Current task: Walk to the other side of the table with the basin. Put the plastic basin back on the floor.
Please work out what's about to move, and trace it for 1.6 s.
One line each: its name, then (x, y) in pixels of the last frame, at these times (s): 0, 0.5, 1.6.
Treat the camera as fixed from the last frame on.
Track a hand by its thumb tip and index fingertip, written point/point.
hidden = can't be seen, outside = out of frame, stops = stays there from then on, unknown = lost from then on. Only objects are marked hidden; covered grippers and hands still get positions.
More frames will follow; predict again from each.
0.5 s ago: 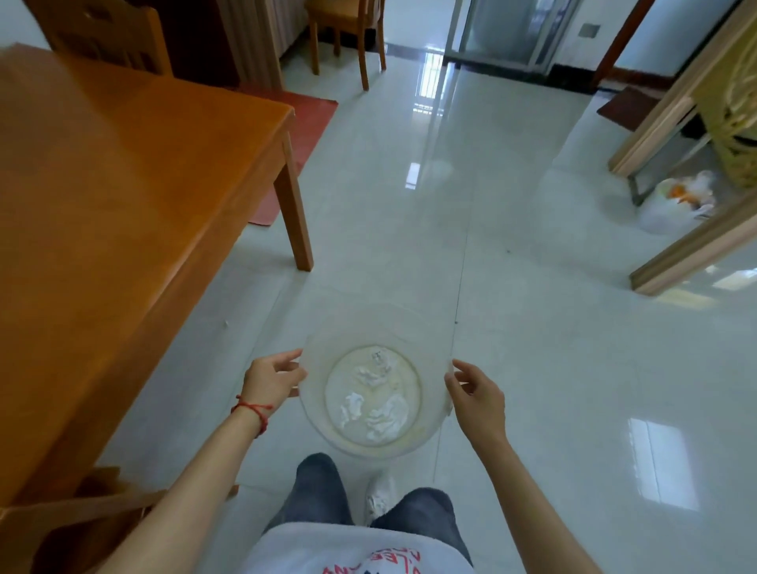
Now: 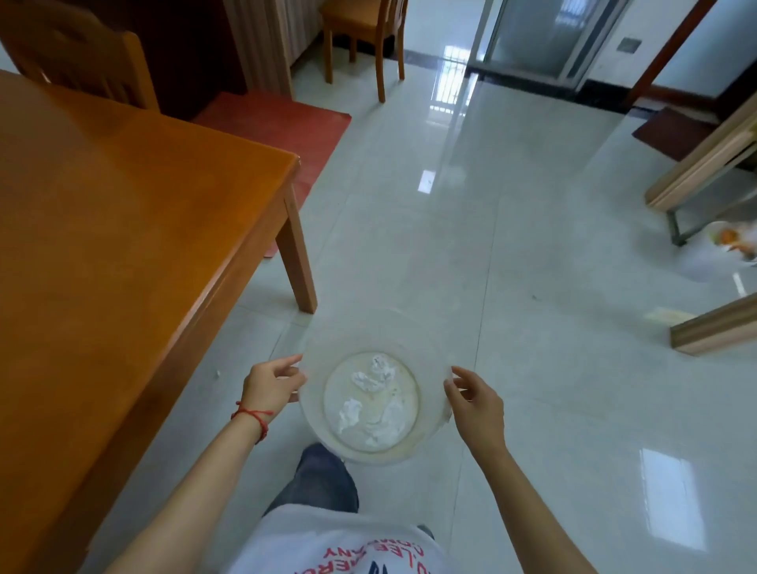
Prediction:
translucent plastic basin with crumpled tissues: (374, 388) (361, 293) (344, 321)
left hand: (304, 371)/(297, 353) (309, 286)/(300, 277) (314, 322)/(310, 315)
right hand: (447, 378)/(446, 367) (414, 285)/(415, 282) (373, 318)/(374, 314)

